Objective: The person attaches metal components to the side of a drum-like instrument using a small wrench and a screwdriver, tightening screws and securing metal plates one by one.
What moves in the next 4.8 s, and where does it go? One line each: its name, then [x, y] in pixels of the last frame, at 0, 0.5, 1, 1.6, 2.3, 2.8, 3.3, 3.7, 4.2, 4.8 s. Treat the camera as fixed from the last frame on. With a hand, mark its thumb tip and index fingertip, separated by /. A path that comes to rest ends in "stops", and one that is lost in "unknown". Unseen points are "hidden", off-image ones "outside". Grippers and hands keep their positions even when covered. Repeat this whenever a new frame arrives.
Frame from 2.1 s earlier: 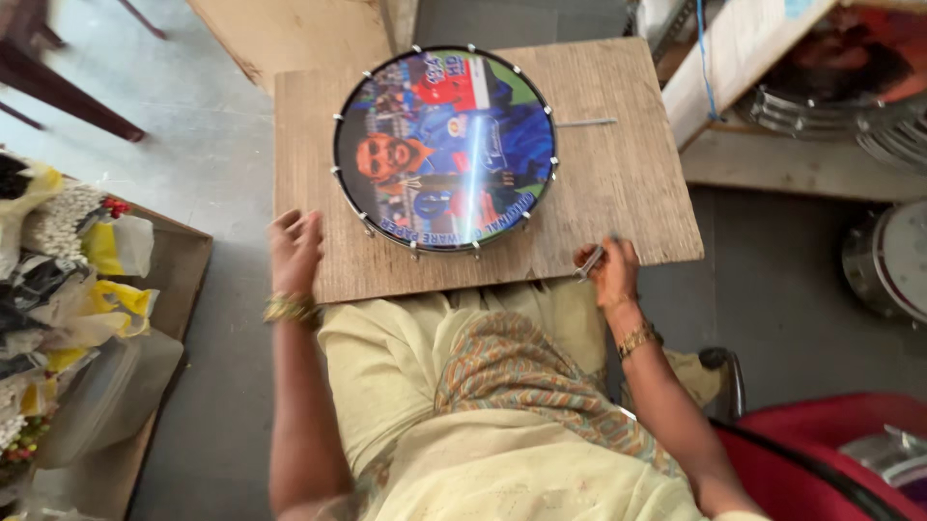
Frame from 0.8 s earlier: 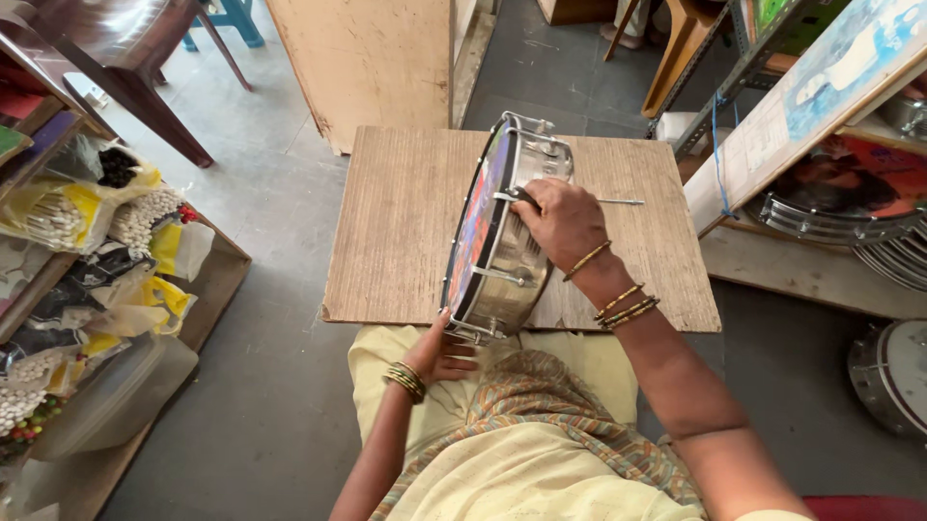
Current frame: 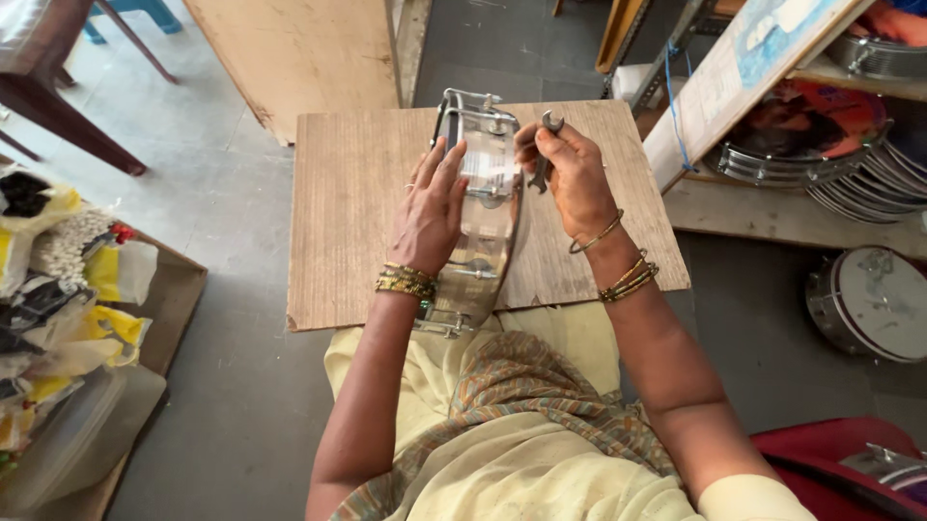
chrome snare drum with printed head: [471, 214] [454, 212] [458, 212] [458, 215] [462, 215] [463, 213] [461, 217] [450, 208] [460, 214] [465, 219]
small open-ended steel wrench: [545, 151] [545, 152] [549, 149] [553, 278] [552, 140] [481, 132] [472, 139] [518, 158] [474, 135] [469, 172]
left hand: [464, 182]/[463, 145] [446, 149]/[454, 89] [456, 139]/[458, 99] [418, 150]/[409, 96] [428, 151]/[423, 106] [428, 156]/[422, 107] [427, 148]/[434, 107] [409, 149]/[412, 111] [423, 153]/[424, 108] [432, 152]/[434, 109]
right hand: [541, 133]/[520, 138] [548, 122]/[535, 133] [545, 139]/[532, 151] [556, 279]/[550, 284] [552, 105]/[547, 106] [471, 95]/[470, 86] [471, 119]/[470, 109] [525, 147]/[530, 125] [454, 102]/[456, 97] [474, 175]/[469, 163]

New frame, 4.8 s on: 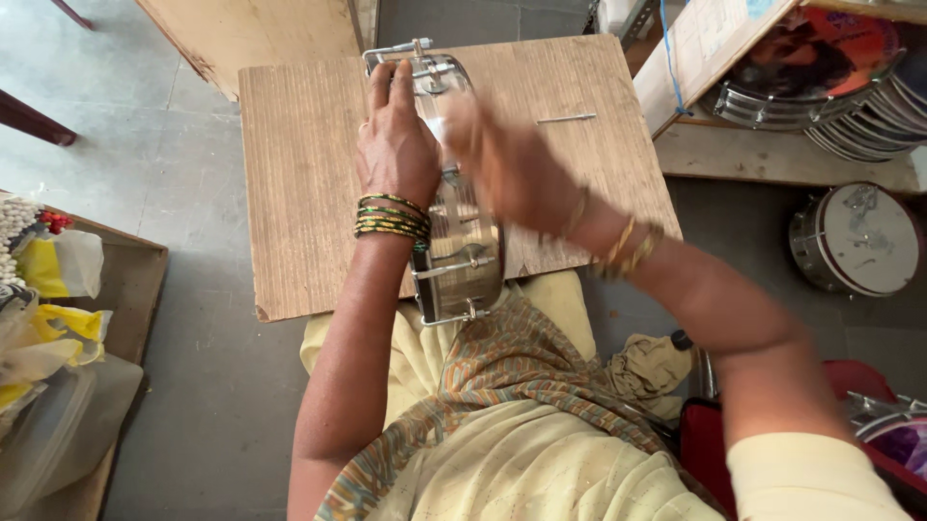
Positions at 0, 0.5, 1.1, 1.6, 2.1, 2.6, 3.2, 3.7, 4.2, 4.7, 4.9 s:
small open-ended steel wrench: [456, 148] [482, 86] [483, 209] [492, 91] [504, 229] [481, 97] [510, 93] [490, 267] [516, 148] [512, 167] [505, 164]
left hand: [405, 115]/[402, 59] [415, 112]/[411, 49] [422, 102]/[424, 45] [426, 104]/[426, 46] [421, 100]/[426, 39] [421, 108]/[421, 48] [421, 101]/[422, 46] [417, 99]/[419, 39] [430, 83]/[431, 59] [413, 184]/[403, 156] [398, 177]/[393, 155]
right hand: [462, 150]/[456, 137] [463, 29]/[450, 12] [484, 238]/[482, 246] [473, 47]/[462, 36] [505, 240]/[507, 253] [465, 52]/[454, 48] [500, 59]/[493, 51] [482, 290]/[481, 289] [494, 158]/[490, 137] [478, 162]/[479, 149] [475, 165]/[474, 150]

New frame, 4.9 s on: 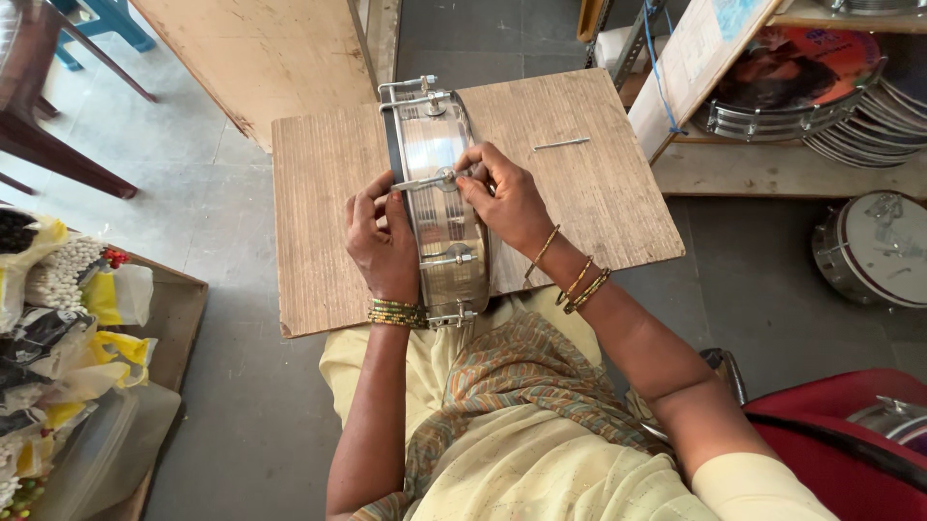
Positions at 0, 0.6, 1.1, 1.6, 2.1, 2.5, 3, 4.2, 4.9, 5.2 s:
left hand: [393, 194]/[389, 176] [386, 194]/[380, 175] [382, 194]/[377, 176] [381, 194]/[375, 178] [379, 195]/[372, 179] [379, 194]/[376, 180] [380, 188]/[379, 180] [373, 184]/[374, 188] [378, 184]/[373, 182] [370, 182]/[367, 180]
right hand: [460, 183]/[460, 170] [455, 181]/[450, 162] [454, 179]/[453, 166] [447, 182]/[444, 166] [448, 179]/[447, 159] [443, 183]/[441, 165] [444, 188]/[444, 169] [439, 182]/[432, 165] [434, 183]/[438, 170] [428, 185]/[433, 171]

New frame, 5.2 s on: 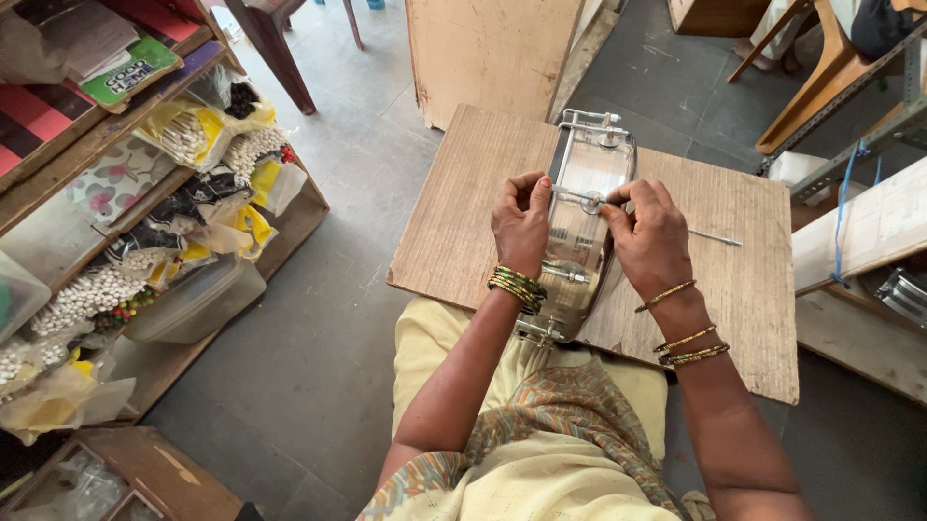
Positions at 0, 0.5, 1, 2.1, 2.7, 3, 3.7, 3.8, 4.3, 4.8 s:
chrome snare drum with printed head: [582, 229] [584, 229] [583, 227] [575, 226] [575, 235] [583, 239] [602, 264] stops
small open-ended steel wrench: hidden hidden [656, 259] [687, 204] hidden hidden [679, 184] [677, 181] [660, 168] [677, 177]
hooked metal tension rod: [587, 197] [591, 200] [628, 201] [670, 233] [669, 303] stops
left hand: [546, 182]/[541, 180] [552, 189]/[549, 175] [586, 203]/[582, 183] [578, 213]/[582, 194] [565, 166]/[560, 155] [591, 151]/[590, 135] [608, 208]/[600, 206] [609, 209]/[602, 207] [613, 210]/[603, 203] [609, 215]/[598, 210]
right hand: [603, 207]/[614, 197] [606, 208]/[615, 195] [648, 203]/[653, 196] [675, 205]/[680, 195] [681, 281]/[701, 269] [714, 242]/[700, 245] [755, 76]/[735, 109] [739, 71]/[725, 108] [682, 77]/[658, 89] [675, 156]/[680, 147]

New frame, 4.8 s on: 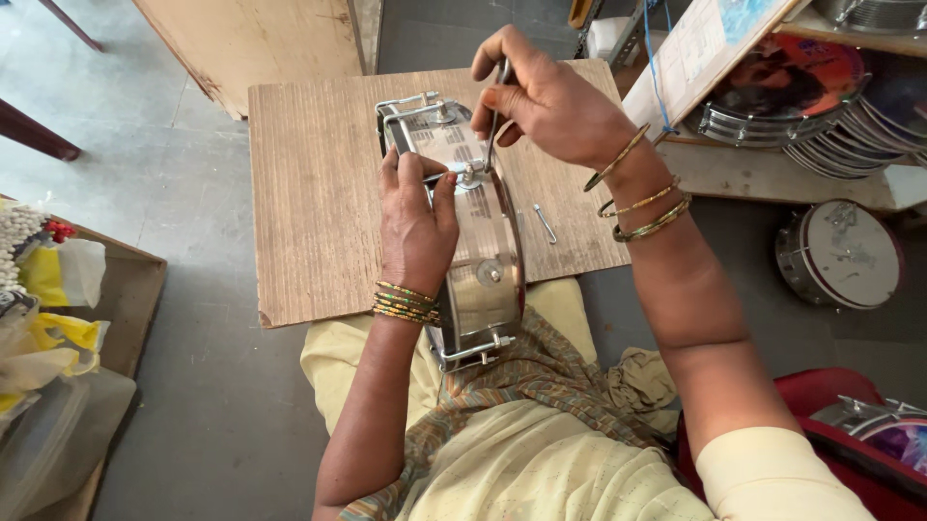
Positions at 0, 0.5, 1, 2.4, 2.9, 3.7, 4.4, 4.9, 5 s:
small open-ended steel wrench: [497, 113] [488, 114] [499, 180] [536, 163] [499, 131] [529, 193] [499, 128] [494, 225] [528, 216]
left hand: [450, 176]/[438, 176] [452, 178]/[440, 180] [455, 183]/[441, 177] [455, 190]/[442, 182] [464, 195]/[451, 189] [454, 186]/[441, 181] [452, 190]/[441, 184] [442, 177]/[425, 173] [445, 177]/[427, 173]
right hand: [486, 91]/[486, 78] [480, 80]/[471, 73] [499, 179]/[492, 172] [536, 157]/[539, 146] [488, 100]/[483, 89] [521, 194]/[533, 189] [497, 97]/[491, 88] [480, 246]/[493, 246] [514, 215]/[527, 225]

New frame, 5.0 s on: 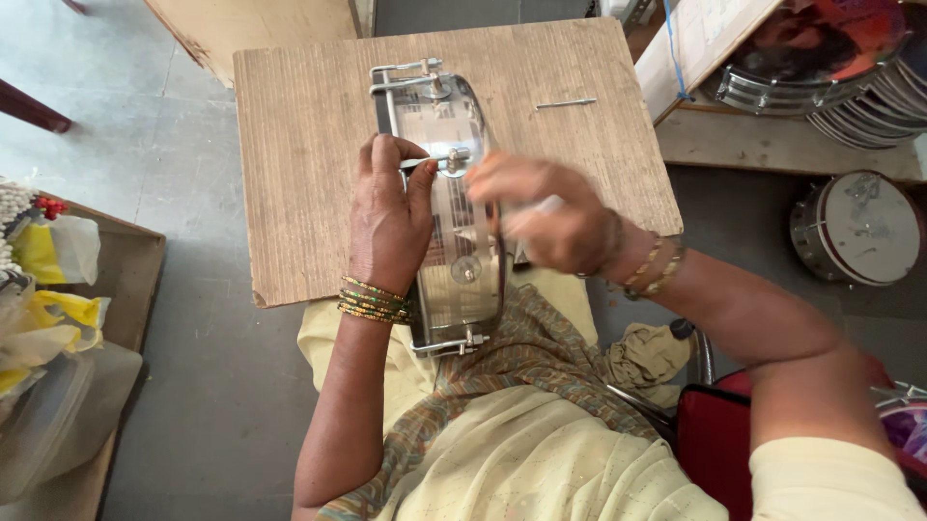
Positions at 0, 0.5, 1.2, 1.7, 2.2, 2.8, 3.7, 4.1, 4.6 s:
chrome snare drum with printed head: [448, 211] [456, 210] [453, 198] [463, 213] [460, 210] [467, 213] [466, 211] [451, 217] [452, 223]
small open-ended steel wrench: [519, 205] [481, 94] [528, 108] [483, 106] [529, 86] [482, 97] [486, 100] [497, 250] hidden
left hand: [431, 158]/[411, 154] [434, 169]/[418, 164] [435, 163]/[419, 157] [444, 172]/[428, 167] [442, 169]/[425, 161] [447, 176]/[434, 166] [451, 174]/[438, 164] [443, 169]/[428, 159] [436, 174]/[423, 164]
right hand: [502, 204]/[518, 216] [474, 57]/[471, 50] [526, 126]/[526, 115] [474, 71]/[467, 57] [539, 59]/[541, 56] [470, 63]/[461, 53] [475, 68]/[461, 54] [478, 265]/[475, 263] [553, 161]/[551, 153]

